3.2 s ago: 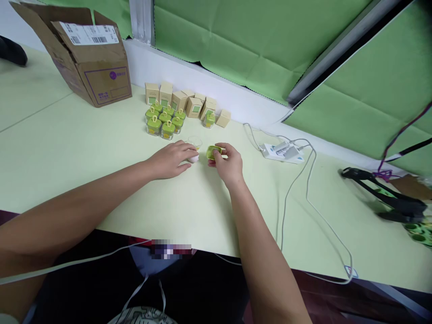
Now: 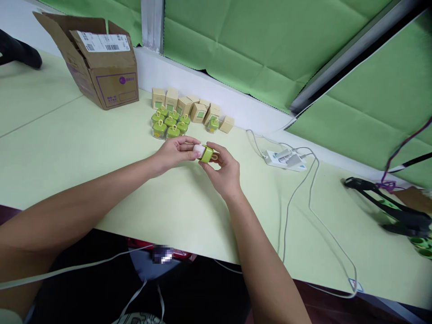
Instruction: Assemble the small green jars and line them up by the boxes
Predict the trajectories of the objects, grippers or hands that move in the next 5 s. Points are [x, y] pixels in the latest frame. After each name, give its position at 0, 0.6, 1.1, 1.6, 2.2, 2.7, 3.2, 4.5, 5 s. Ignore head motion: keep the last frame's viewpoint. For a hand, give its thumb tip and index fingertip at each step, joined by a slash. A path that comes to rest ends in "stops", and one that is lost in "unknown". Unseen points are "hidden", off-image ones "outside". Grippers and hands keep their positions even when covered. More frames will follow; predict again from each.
white jar insert: [198, 150] [199, 153] [200, 153] [195, 156] [197, 156] [197, 157] [197, 156] [207, 152] [205, 155]
left hand: [202, 155]/[200, 144] [206, 158]/[202, 147] [205, 159]/[201, 148] [203, 149]/[196, 150] [206, 151]/[200, 150] [205, 150]/[200, 149] [206, 151]/[202, 148] [205, 143]/[205, 146] [209, 148]/[202, 145]

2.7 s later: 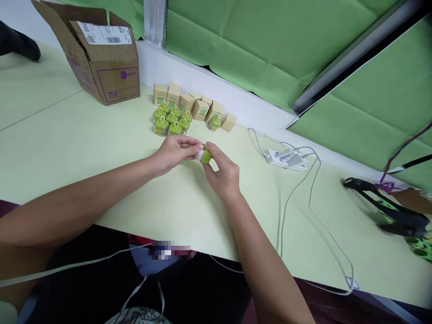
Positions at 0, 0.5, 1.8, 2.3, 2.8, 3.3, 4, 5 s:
green jar lid with loop: [205, 156] [205, 155] [211, 148] [209, 151] [208, 153] [206, 147] [218, 147] [204, 155]
white jar insert: [200, 154] [200, 153] [210, 149] [207, 152] [202, 151] [199, 147] [212, 146] hidden
left hand: [208, 147]/[202, 146] [209, 148]/[205, 146] [209, 140]/[208, 144] [212, 145]/[205, 142] [211, 153]/[205, 142] [213, 151]/[206, 138] [202, 161]/[198, 156] [203, 169]/[202, 152]
right hand: [207, 162]/[202, 146] [207, 162]/[201, 145] [201, 158]/[213, 141] [202, 160]/[210, 143] [201, 161]/[206, 145] [213, 148]/[210, 149] [226, 144]/[225, 148] [211, 153]/[207, 152]

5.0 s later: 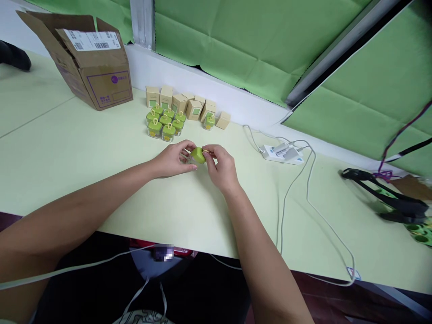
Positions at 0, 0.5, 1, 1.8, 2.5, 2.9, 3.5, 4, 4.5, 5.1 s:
green jar lid with loop: [198, 155] [197, 157] [192, 159] [145, 140] [140, 123] [140, 123] [144, 137] [148, 135] stops
clear jar base: [191, 157] [192, 160] [189, 161] [145, 147] [141, 131] [140, 130] [145, 145] [148, 143] stops
left hand: [198, 168]/[197, 152] [197, 170]/[198, 152] [197, 166]/[199, 156] [148, 146]/[151, 138] [147, 129]/[142, 121] [144, 133]/[142, 122] [144, 148]/[145, 137] [148, 145]/[147, 133] [150, 144]/[149, 133] [184, 156]/[176, 157]
right hand: [205, 153]/[201, 152] [202, 156]/[198, 157] [195, 159]/[194, 160] [200, 153]/[201, 157] [201, 154]/[201, 158] [201, 154]/[200, 158] [201, 155]/[201, 158] [201, 155]/[200, 159] [200, 155]/[200, 158] [209, 134]/[214, 125]

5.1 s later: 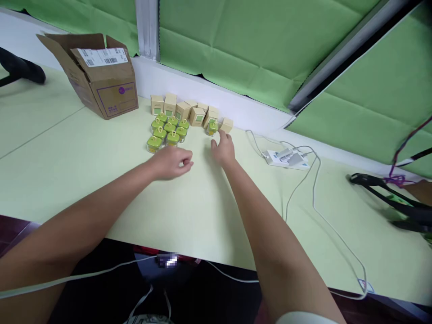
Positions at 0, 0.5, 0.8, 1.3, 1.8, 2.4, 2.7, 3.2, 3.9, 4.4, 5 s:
green jar lid: [213, 125] [208, 132] [196, 155] [206, 157] [202, 157] [203, 157] [204, 158] [205, 157] [205, 157] [200, 159] [209, 158]
white jar insert: hidden hidden hidden [202, 160] [194, 158] [194, 158] [195, 160] [195, 159] [196, 159] [191, 162] [195, 156]
clear jar base: [211, 131] [207, 137] [193, 161] [188, 164] hidden hidden hidden hidden hidden hidden [198, 158]
small yellow lid loop: [213, 121] [206, 140] [201, 152] [213, 153] [210, 155] hidden hidden hidden hidden hidden hidden
left hand: [188, 164]/[180, 165] [189, 166]/[183, 167] [197, 169]/[193, 152] [196, 171]/[194, 157] [203, 167]/[202, 147] [196, 161]/[208, 151] [197, 162]/[208, 154] [196, 160]/[209, 155] [197, 161]/[207, 155] [195, 163]/[200, 160] [198, 160]/[198, 152]
right hand: [212, 141]/[217, 131] [214, 129]/[213, 131] [201, 149]/[203, 153] [214, 150]/[213, 155] [211, 151]/[210, 155] [196, 156]/[199, 147] [198, 155]/[200, 148] [199, 154]/[201, 149] [199, 156]/[201, 149] [193, 156]/[196, 151] [203, 153]/[204, 150]

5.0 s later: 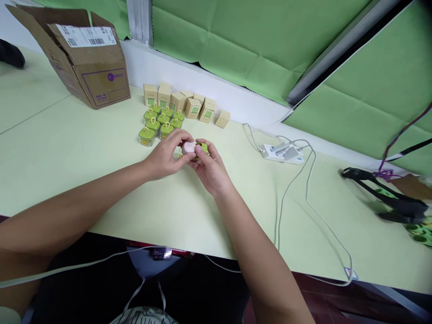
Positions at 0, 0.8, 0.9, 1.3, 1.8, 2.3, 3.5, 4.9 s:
green jar lid: [203, 148] [209, 151] [208, 152] [205, 152] [207, 150] [202, 151] [193, 143] [205, 151]
white jar insert: [189, 148] [186, 154] [186, 154] [185, 158] [182, 156] [182, 156] hidden hidden
small yellow lid loop: hidden hidden hidden hidden hidden hidden [195, 137] [188, 143]
left hand: [193, 152]/[192, 144] [192, 152]/[189, 152] [191, 152]/[190, 152] [188, 156]/[185, 160] [185, 142]/[176, 156] [192, 159]/[197, 145] [196, 154]/[195, 146] [188, 148]/[187, 146]
right hand: [197, 144]/[199, 142] [200, 144]/[205, 144] [199, 144]/[204, 145] [196, 144]/[203, 147] [204, 139]/[205, 148] [196, 142]/[196, 148] [200, 145]/[197, 144] [199, 146]/[201, 148]

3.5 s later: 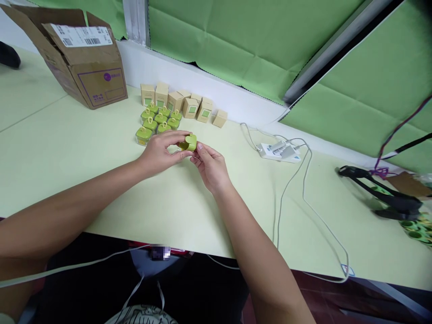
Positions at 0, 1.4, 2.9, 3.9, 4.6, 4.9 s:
green jar lid: [189, 142] [201, 151] [191, 164] stops
small yellow lid loop: [192, 136] [185, 143] [189, 148] [191, 152] [189, 151] [193, 155]
left hand: [193, 153]/[192, 145] [185, 147]/[184, 145] [191, 151]/[182, 153] [193, 156]/[188, 155] [191, 154]/[186, 155] [190, 158]/[188, 160]
right hand: [197, 144]/[194, 144] [196, 145]/[198, 147] [193, 147]/[190, 145] [191, 150]/[191, 149] [192, 157]/[193, 157] [193, 160]/[195, 161]

